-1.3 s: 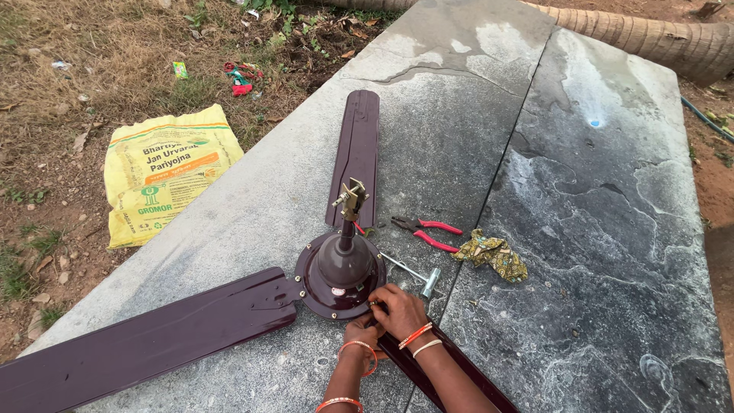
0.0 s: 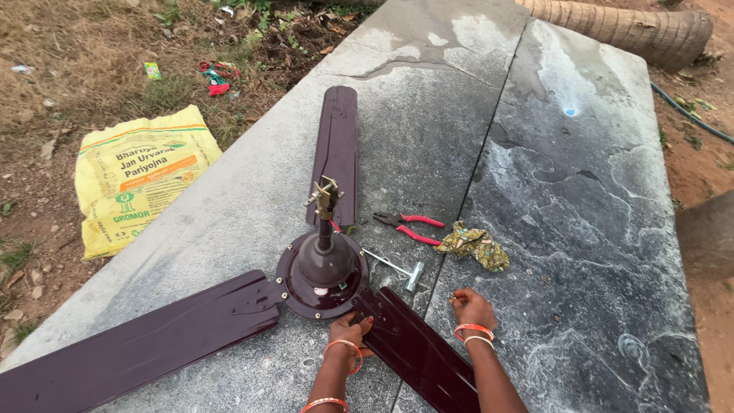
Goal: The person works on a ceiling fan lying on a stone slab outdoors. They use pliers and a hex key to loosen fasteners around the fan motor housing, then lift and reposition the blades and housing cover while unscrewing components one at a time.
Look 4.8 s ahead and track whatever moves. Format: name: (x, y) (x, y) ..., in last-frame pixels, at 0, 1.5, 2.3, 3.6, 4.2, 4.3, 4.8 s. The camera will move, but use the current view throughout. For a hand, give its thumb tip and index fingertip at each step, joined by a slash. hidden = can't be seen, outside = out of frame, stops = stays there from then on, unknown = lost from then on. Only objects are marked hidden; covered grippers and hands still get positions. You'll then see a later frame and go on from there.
detachable maroon fan blade: (424, 358) (420, 359) (428, 362) (413, 364) (382, 354) (373, 354) (303, 319)
left hand: (372, 315)/(365, 311) (369, 318)/(362, 315) (369, 318)/(365, 314) (352, 323)/(344, 318) (289, 323)/(282, 317) (278, 321)/(274, 316) (257, 306)/(262, 302)
right hand: (449, 295)/(454, 290) (443, 278)/(441, 272) (461, 286)/(447, 276) (407, 334)/(431, 348) (391, 349)/(402, 346) (384, 346)/(394, 343) (308, 304)/(308, 298)

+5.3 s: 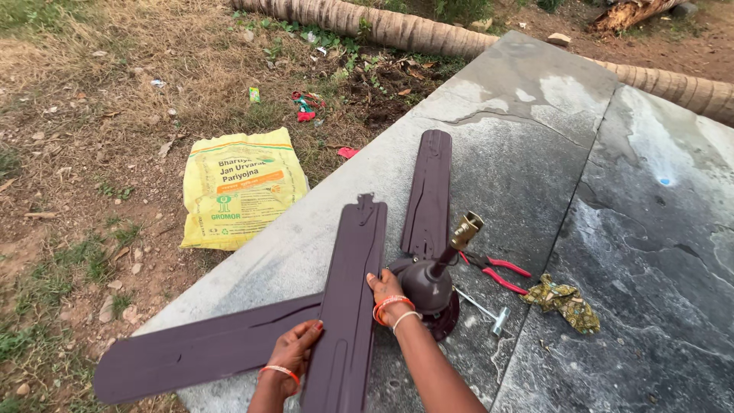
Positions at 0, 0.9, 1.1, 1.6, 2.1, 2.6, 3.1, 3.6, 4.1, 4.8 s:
detachable maroon fan blade: (349, 304) (336, 255) (333, 252) (327, 243) stops
left hand: (320, 322)/(326, 320) (290, 296)/(295, 279) (285, 287)/(290, 272) (275, 270)/(273, 260) (299, 306)/(265, 268) (300, 306)/(266, 274) (322, 297)/(301, 273) (442, 308)/(411, 259) (437, 302)/(422, 278) (341, 285)/(332, 275)
right hand: (363, 266)/(370, 265) (357, 244)/(369, 239) (355, 248)/(369, 242) (364, 292)/(358, 277) (366, 312)/(357, 300) (374, 331)/(364, 324) (480, 326)/(469, 323) (494, 296)/(501, 282) (492, 292)/(498, 287) (441, 291)/(436, 275)

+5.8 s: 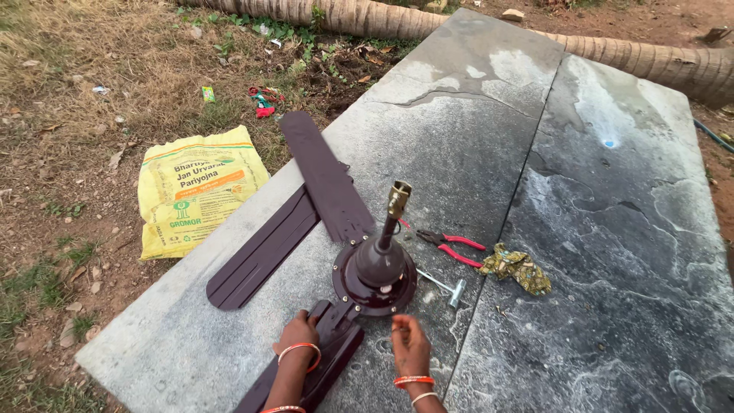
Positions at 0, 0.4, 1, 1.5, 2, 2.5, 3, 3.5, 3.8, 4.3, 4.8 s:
maroon ceiling fan with downrod: (375, 271) (371, 261) (362, 255) (357, 258) stops
silver T-handle wrench: (443, 285) (443, 285) (443, 285) (443, 285) (443, 285) (442, 284) (439, 275) (433, 280) (415, 277) (406, 267) (391, 265)
left hand: (316, 313)/(308, 313) (329, 314)/(319, 313) (348, 320)/(337, 321) (373, 326)/(356, 334) (386, 327)/(373, 337) (391, 334)/(381, 340) (397, 342)/(372, 325) (387, 306)/(382, 316) (389, 303)/(391, 316) (393, 305)/(397, 312) (382, 298)/(391, 316)
right hand: (392, 321)/(393, 314) (350, 347)/(375, 325) (377, 346)/(391, 316) (401, 336)/(405, 302) (412, 325)/(420, 309) (441, 289)/(474, 279) (448, 279)/(460, 274) (457, 290)/(460, 274) (438, 295)/(440, 275) (425, 295)/(419, 273) (411, 293)/(393, 277)

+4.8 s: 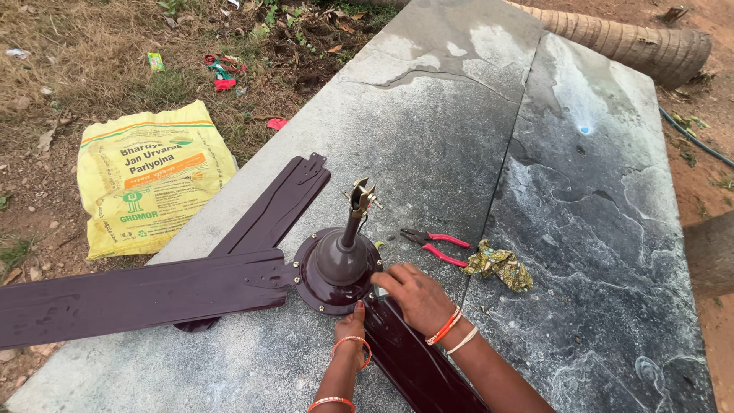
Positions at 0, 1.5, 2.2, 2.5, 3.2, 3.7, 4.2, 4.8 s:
silver T-handle wrench: (382, 289) (380, 281) (383, 274) (385, 273) (390, 270) (387, 267) (382, 279) (391, 265)
right hand: (394, 293)/(375, 277) (377, 303)/(377, 234) (402, 278)/(376, 248) (399, 277)/(381, 260) (402, 287)/(378, 269) (394, 280)/(378, 263) (410, 279)/(379, 264) (383, 288)/(380, 274)

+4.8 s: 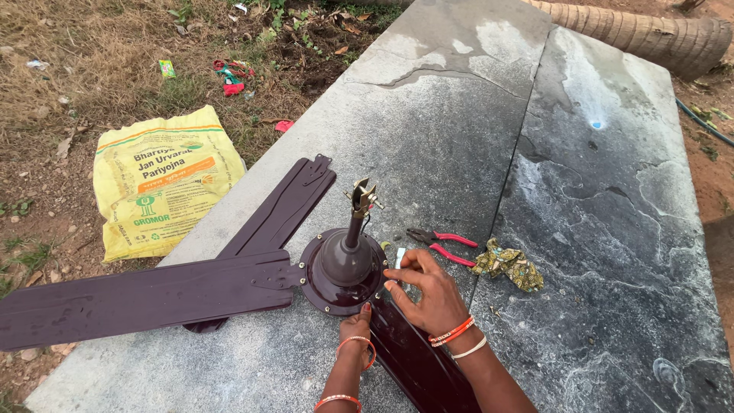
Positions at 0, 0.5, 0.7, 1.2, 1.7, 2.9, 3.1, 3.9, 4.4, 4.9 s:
silver T-handle wrench: (398, 265) (391, 271) (388, 268) (393, 279) (397, 268) (390, 280) (394, 271) (391, 290) (399, 267) (394, 283)
right hand: (390, 288)/(388, 274) (408, 287)/(385, 257) (413, 283)/(386, 256) (410, 287)/(386, 282) (393, 293)/(391, 280) (400, 294)/(382, 284) (391, 293)/(386, 283) (410, 289)/(388, 282) (399, 289)/(393, 277) (411, 286)/(392, 271)

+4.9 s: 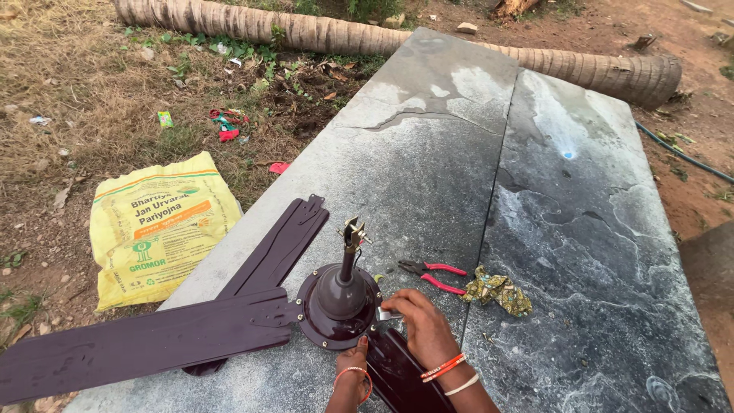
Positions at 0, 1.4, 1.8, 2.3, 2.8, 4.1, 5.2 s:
right hand: (404, 317)/(385, 304) (414, 329)/(397, 310) (411, 329)/(390, 319) (392, 326)/(390, 311) (411, 318)/(397, 310) (400, 327)/(390, 320) (399, 323)/(386, 316)

